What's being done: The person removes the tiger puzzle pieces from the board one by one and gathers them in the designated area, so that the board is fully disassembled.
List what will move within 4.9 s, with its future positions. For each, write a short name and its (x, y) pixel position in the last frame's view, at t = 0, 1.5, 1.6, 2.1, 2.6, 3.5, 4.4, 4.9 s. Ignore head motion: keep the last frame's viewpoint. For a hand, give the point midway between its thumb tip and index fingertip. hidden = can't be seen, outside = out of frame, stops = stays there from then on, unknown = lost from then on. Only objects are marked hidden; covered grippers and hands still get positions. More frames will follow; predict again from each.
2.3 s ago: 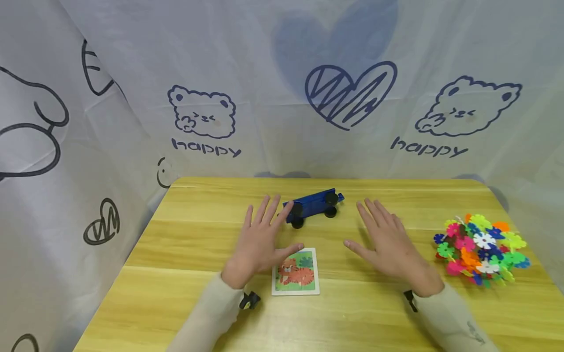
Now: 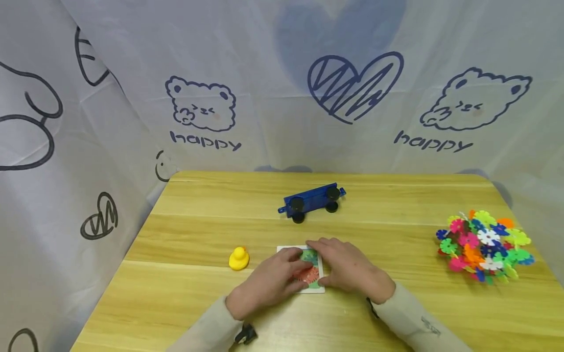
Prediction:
green and blue corner puzzle piece: (311, 255) (311, 255) (311, 255) (311, 255) (311, 255) (319, 250) (341, 251) (338, 249)
right hand: (310, 258) (309, 255) (309, 257) (310, 257) (310, 256) (314, 249) (333, 247) (331, 241)

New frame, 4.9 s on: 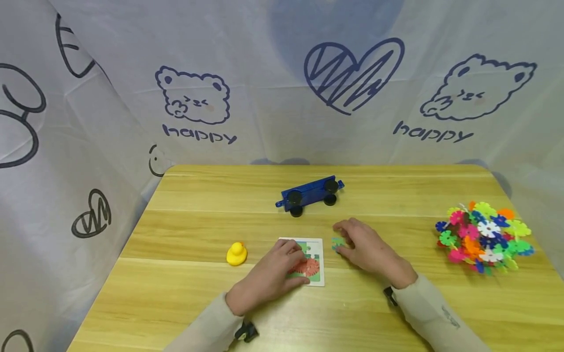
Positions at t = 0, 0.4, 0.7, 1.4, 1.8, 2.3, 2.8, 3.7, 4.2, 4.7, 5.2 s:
orange puzzle piece with green edge: (313, 263) (313, 263) (313, 263) (312, 262) (314, 258) (336, 246) (355, 243) stops
right hand: (329, 235) (315, 248) (312, 258) (312, 258) (315, 253) (335, 241) (351, 240) (353, 243) (332, 246) (311, 270) (311, 270)

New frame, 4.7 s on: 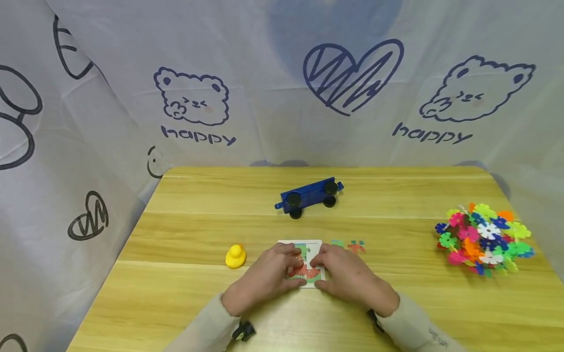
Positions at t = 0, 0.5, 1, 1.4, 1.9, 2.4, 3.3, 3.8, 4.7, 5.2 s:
orange and green corner puzzle piece: (313, 276) (313, 277) (314, 278) (330, 268) (370, 250) (378, 247) (377, 245) stops
right hand: (310, 272) (311, 272) (312, 267) (328, 257) (364, 240) (369, 237) (369, 244) (358, 244) (302, 251) (304, 252)

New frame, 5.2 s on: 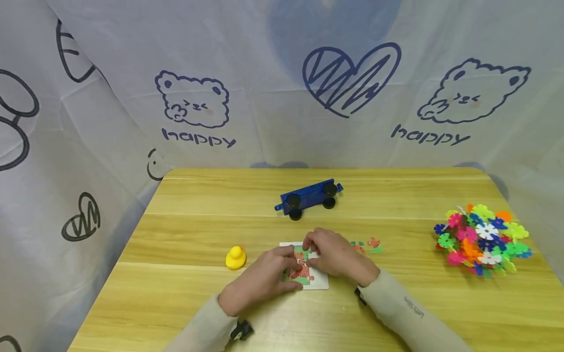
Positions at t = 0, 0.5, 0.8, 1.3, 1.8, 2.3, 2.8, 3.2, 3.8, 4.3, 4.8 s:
mostly green edge puzzle piece: (301, 250) (301, 250) (301, 251) (302, 251) (309, 246) (330, 247) (340, 267) stops
right hand: (304, 253) (303, 251) (302, 250) (302, 249) (311, 242) (330, 243) (339, 261) (337, 261) (330, 261) (307, 259) (303, 260)

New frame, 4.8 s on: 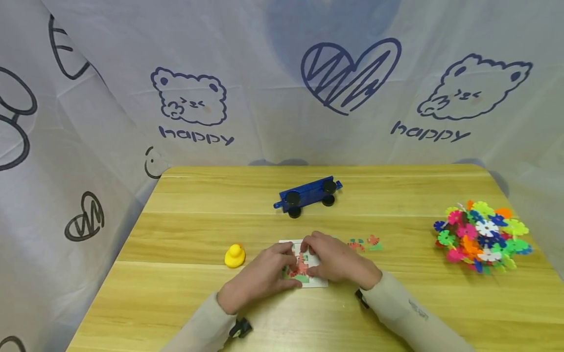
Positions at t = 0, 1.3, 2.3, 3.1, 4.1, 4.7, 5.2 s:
orange tiger center puzzle piece: (302, 263) (316, 264) (355, 265) (364, 263) stops
right hand: (302, 258) (315, 255) (353, 256) (361, 255) (359, 255) (331, 260) (307, 272)

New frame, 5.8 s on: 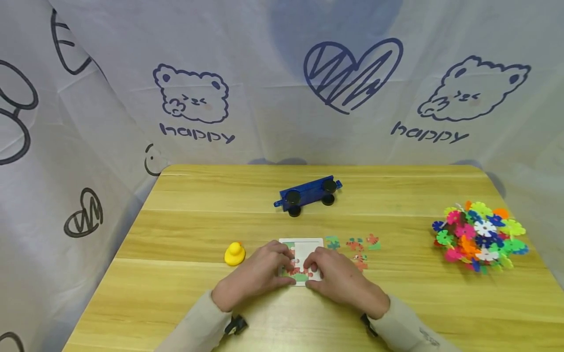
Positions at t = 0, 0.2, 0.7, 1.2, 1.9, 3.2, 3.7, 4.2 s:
orange and green edge puzzle piece: (300, 276) (300, 276) (301, 276) (312, 271) (356, 256) (381, 261) hidden hidden
right hand: (303, 273) (304, 272) (305, 267) (313, 262) (354, 249) (379, 252) (360, 249) (319, 245)

